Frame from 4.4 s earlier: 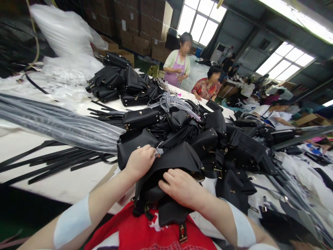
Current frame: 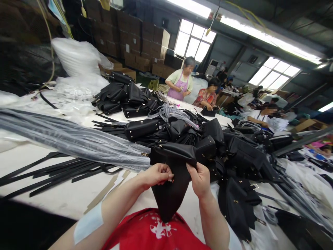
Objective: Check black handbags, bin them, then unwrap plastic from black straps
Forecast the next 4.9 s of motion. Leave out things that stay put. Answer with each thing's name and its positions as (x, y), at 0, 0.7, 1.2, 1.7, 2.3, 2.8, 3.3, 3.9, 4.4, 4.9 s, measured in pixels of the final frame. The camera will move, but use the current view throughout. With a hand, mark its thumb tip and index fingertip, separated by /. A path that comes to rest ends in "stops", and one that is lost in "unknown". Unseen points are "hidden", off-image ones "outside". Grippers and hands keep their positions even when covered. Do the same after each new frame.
black handbag with gold clasp: (172, 177) (172, 180) (177, 180) (179, 172) (202, 185) (172, 173) (173, 169) (167, 169) (159, 173) (151, 183)
left hand: (176, 176)/(170, 180) (176, 176)/(168, 180) (170, 178)/(164, 186) (162, 178)/(158, 180) (149, 162)/(152, 162) (159, 173)/(163, 165) (161, 183)/(167, 172) (164, 186)/(165, 188) (165, 187)/(166, 189) (160, 181)/(160, 182)
right hand: (188, 164)/(191, 175) (186, 163)/(186, 173) (189, 163)/(189, 171) (196, 165)/(195, 170) (224, 164)/(222, 163) (192, 165)/(193, 170) (166, 184)/(166, 195) (167, 193)/(172, 202) (167, 193)/(170, 200) (165, 190)/(171, 199)

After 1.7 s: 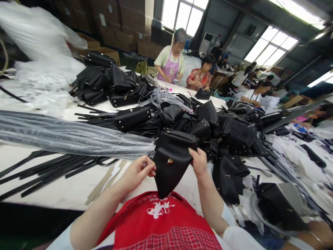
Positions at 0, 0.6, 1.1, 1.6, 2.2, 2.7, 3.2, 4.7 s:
black handbag with gold clasp: (172, 160) (195, 168) (164, 161) (166, 156) (158, 157) (148, 164) (136, 178) (151, 160)
left hand: (155, 166)/(151, 169) (141, 152)/(145, 152) (153, 162)/(157, 153) (156, 170)/(162, 160) (159, 173)/(160, 175) (160, 174)/(161, 175) (154, 170)/(154, 171) (156, 173)/(160, 172)
right hand: (190, 150)/(189, 155) (217, 146)/(216, 145) (187, 150)/(187, 155) (161, 171)/(162, 181) (162, 180)/(168, 187) (162, 179)/(166, 185) (159, 177)/(166, 184) (158, 177)/(166, 181)

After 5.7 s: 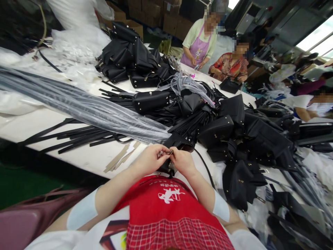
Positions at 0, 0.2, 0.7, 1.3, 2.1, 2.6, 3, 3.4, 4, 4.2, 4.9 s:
left hand: (167, 156)/(170, 154) (163, 156)/(166, 156) (161, 157)/(161, 163) (165, 154)/(167, 157) (161, 159)/(163, 163) (163, 157)/(165, 159) (163, 158)/(165, 162) (163, 158)/(164, 163) (163, 152)/(165, 154) stops
right hand: (169, 155)/(170, 153) (167, 156)/(170, 156) (168, 158)/(170, 158) (169, 157)/(169, 156) (170, 159)/(169, 160) (170, 157)/(170, 156) (170, 156)/(170, 156) (170, 156)/(169, 156) (169, 157)/(168, 155) (169, 155)/(167, 154) (176, 152)/(169, 148)

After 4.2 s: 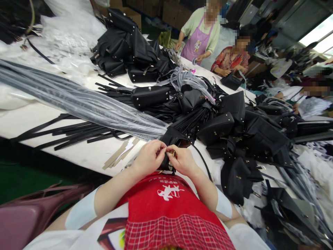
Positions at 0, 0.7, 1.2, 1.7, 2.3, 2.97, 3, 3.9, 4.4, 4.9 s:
black handbag with gold clasp: (172, 143) (173, 143) (169, 148) (171, 149) (201, 143) (176, 152) (176, 152) (176, 150) (176, 151) (185, 154)
left hand: (164, 149)/(166, 151) (169, 149)/(167, 152) (162, 149)/(159, 152) (140, 143)/(137, 145) (160, 148)/(161, 150) (174, 158)/(167, 162) (174, 158)/(167, 161) (166, 158)/(167, 158) (157, 148)/(157, 152) (150, 148)/(153, 150)
right hand: (169, 153)/(167, 151) (176, 150)/(169, 145) (172, 147)/(165, 144) (198, 139)/(189, 137) (208, 130)/(199, 136) (173, 150)/(165, 149) (173, 150)/(165, 148) (172, 149)/(167, 151) (172, 151)/(167, 153) (196, 146)/(195, 153)

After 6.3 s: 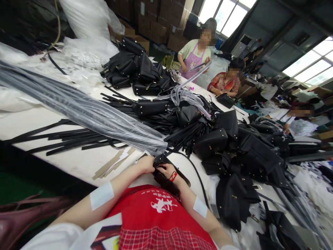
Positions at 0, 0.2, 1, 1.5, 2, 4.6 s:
black handbag with gold clasp: (169, 175) (168, 175) (168, 174) (166, 163) (164, 162) (166, 175)
left hand: (152, 169)/(153, 167) (155, 165)/(151, 165) stops

